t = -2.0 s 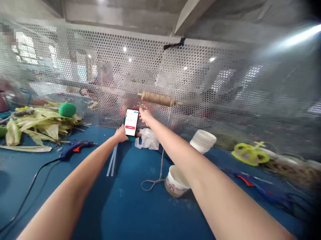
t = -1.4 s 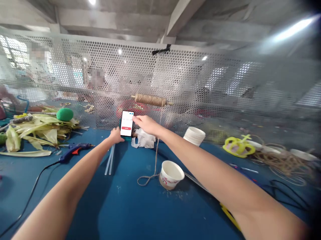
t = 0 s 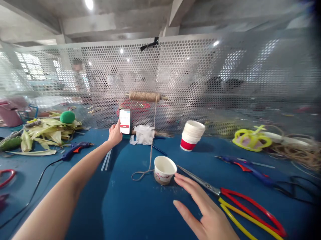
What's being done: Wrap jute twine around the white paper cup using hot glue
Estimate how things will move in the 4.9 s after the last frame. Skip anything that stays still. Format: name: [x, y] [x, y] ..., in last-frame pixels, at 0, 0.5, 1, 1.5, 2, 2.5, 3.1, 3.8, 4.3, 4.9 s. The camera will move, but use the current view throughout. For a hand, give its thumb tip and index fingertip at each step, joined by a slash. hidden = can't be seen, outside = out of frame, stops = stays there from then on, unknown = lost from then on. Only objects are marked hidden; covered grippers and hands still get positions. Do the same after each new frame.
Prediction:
white paper cup with twine base: [165, 170] [165, 170] [165, 170] [175, 210] [170, 217] [157, 222] outside [134, 228] [142, 235] [173, 191]
red and yellow scissors: [228, 198] [228, 198] [228, 198] [228, 198] [228, 198] [228, 198] [228, 198] [220, 200] [186, 182] [206, 191]
left hand: [120, 133]/[120, 118] [120, 135]/[120, 121] [128, 134]/[123, 124] outside/[163, 196] [141, 224]/[134, 215] [125, 226]/[115, 204] outside outside/[144, 232] outside [150, 140]/[147, 136]
right hand: [178, 199]/[175, 178] [177, 198]/[173, 177] [162, 178]/[166, 155] [180, 233]/[173, 166] [168, 217]/[159, 192] [163, 205]/[144, 224] [153, 215]/[139, 239] [201, 193]/[196, 185] [161, 179]/[159, 178] [178, 194]/[172, 169]

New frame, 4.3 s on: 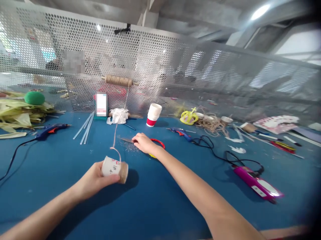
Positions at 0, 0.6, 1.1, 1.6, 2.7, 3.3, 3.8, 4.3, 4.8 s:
white paper cup with twine base: [115, 171] [138, 147] [143, 146] [142, 146] [146, 147] [145, 147] stops
red and yellow scissors: [148, 145] [157, 146] stops
bunch of white plastic strips: [118, 116] [122, 115] [115, 111] [85, 137] [82, 133] stops
thin roll of jute twine: [135, 117] [135, 117] [135, 117] [135, 117] [135, 117] [147, 115] [151, 115] stops
blue-handled pliers: hidden hidden hidden hidden hidden [132, 114] [131, 116] [131, 117] [130, 126]
left hand: [123, 177]/[122, 171] [124, 117]/[122, 115] [113, 105]/[111, 105] [102, 130]/[102, 121] unknown
right hand: [131, 143]/[130, 144] [139, 145]/[138, 134] [145, 144]/[143, 133] [144, 144]/[141, 136] [150, 144]/[145, 134] [150, 145]/[144, 135] [150, 146]/[144, 135] [148, 147]/[143, 136] [147, 150]/[144, 134]

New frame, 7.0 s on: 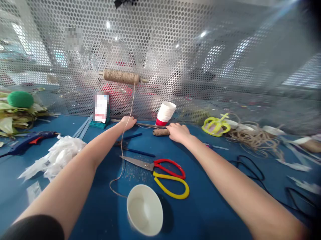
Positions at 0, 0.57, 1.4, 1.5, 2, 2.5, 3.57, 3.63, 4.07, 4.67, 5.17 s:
bundle of thin metal wires: hidden [144, 128] [155, 109] [157, 108] [158, 80] [152, 60] [143, 91] [141, 96] [138, 107] [139, 114] [140, 120]
right hand: [168, 132]/[165, 130] [162, 122]/[161, 125] unknown

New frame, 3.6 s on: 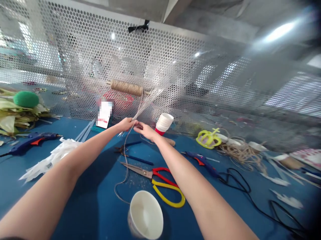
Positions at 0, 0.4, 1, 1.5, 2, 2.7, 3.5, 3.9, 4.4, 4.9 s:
thin roll of jute twine: [169, 141] [169, 141] [169, 141] [169, 141] [169, 141] [169, 141] [169, 141] [159, 159] [150, 146] [141, 132]
bundle of thin metal wires: [143, 107] [139, 116] [140, 123] [140, 128] [140, 134] [137, 131] [137, 131] [120, 129] stops
stack of paper cups: [164, 123] [164, 123] [164, 124] [168, 129] [178, 125] [177, 127] [170, 126] stops
left hand: [136, 121]/[134, 126] [131, 124]/[128, 129] [129, 124]/[127, 129] unknown
right hand: [134, 125]/[134, 125] [152, 144]/[152, 149] [155, 135]/[160, 129] [161, 132]/[166, 125] [171, 128]/[178, 121] [169, 131]/[179, 125] [164, 129]/[168, 127] [162, 160]/[161, 154] [151, 150]/[151, 145] [146, 136]/[146, 128]

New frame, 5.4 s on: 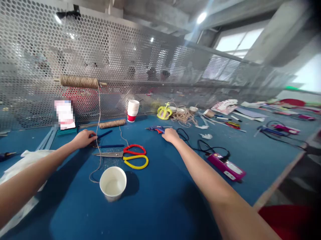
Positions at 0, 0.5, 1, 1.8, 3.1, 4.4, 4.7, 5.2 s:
white paper cup with twine base: [113, 184] [113, 184] [113, 184] [107, 189] [111, 178] [90, 171] stops
blue-handled pliers: [99, 137] [98, 137] [103, 131] [98, 139] stops
blue hot glue gun: [160, 131] [148, 137] [152, 136] [152, 137] [125, 175] [129, 189] stops
left hand: [97, 136]/[95, 136] [98, 137]/[100, 135] [103, 133]/[103, 130] [111, 204]/[105, 167] [104, 195]/[100, 160] [96, 184]/[83, 170] stops
right hand: [162, 134]/[164, 131] [154, 140]/[152, 141] [157, 139]/[158, 139] [153, 141]/[155, 138] [121, 171]/[116, 171] [123, 196]/[123, 196] [123, 195]/[123, 197] [124, 193]/[123, 196]

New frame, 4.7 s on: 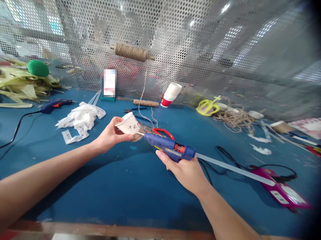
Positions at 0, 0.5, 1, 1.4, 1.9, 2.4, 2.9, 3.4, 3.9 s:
blue hot glue gun: [169, 146] [169, 146] [167, 146] [171, 145] [171, 148] [175, 144] [172, 148] [171, 150] [176, 145]
right hand: [157, 152]/[156, 153] [157, 151]/[156, 152] [157, 150]/[156, 156] [160, 150]/[158, 155] [161, 150]/[158, 153] [164, 149]/[161, 151] [162, 152]/[158, 154] [161, 153]/[156, 154] [164, 148]/[162, 150]

